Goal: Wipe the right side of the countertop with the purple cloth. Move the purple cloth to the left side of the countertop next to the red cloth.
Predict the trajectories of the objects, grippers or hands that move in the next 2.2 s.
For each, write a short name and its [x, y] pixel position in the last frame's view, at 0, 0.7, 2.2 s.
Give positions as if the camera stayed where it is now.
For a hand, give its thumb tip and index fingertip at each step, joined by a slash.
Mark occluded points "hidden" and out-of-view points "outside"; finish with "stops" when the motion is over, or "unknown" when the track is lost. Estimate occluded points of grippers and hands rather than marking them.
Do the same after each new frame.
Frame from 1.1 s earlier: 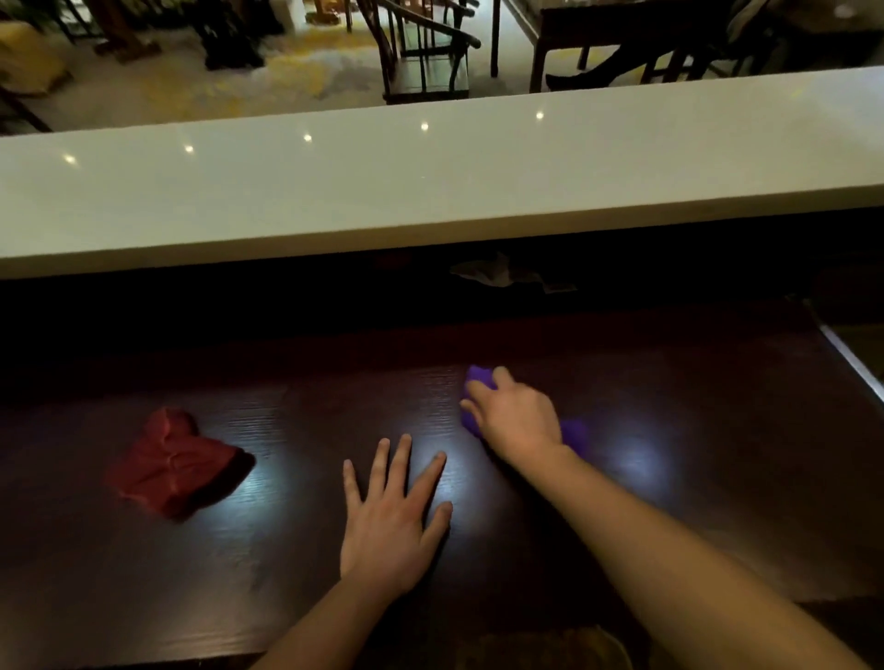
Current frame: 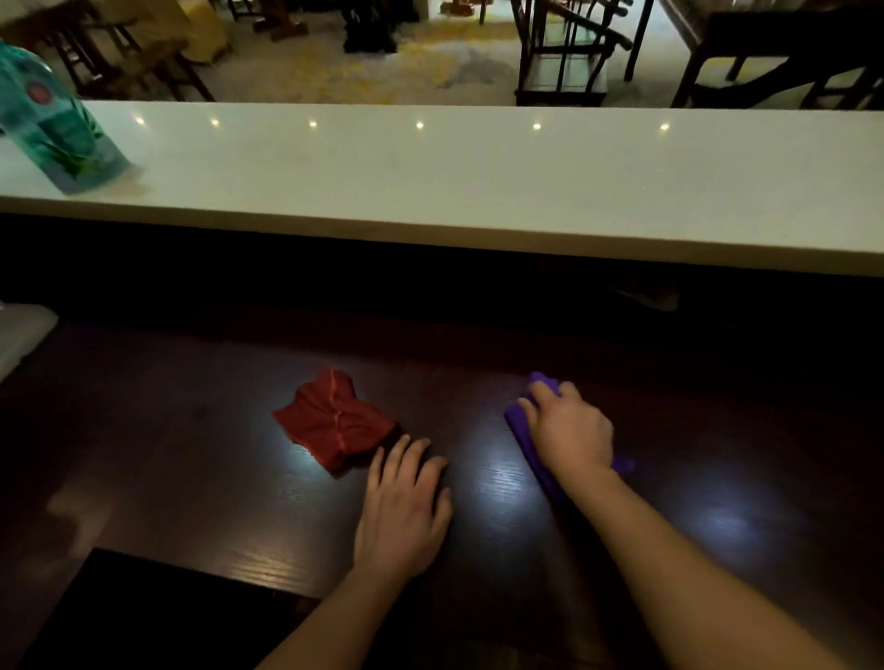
purple cloth: [555, 437] [490, 510] [273, 499]
red cloth: [334, 420] [336, 412] [341, 403]
left hand: [443, 493]/[440, 465] [355, 411]/[332, 383] [231, 470]/[222, 437]
right hand: [520, 404]/[536, 401] [444, 480]/[458, 464] [250, 438]/[272, 426]

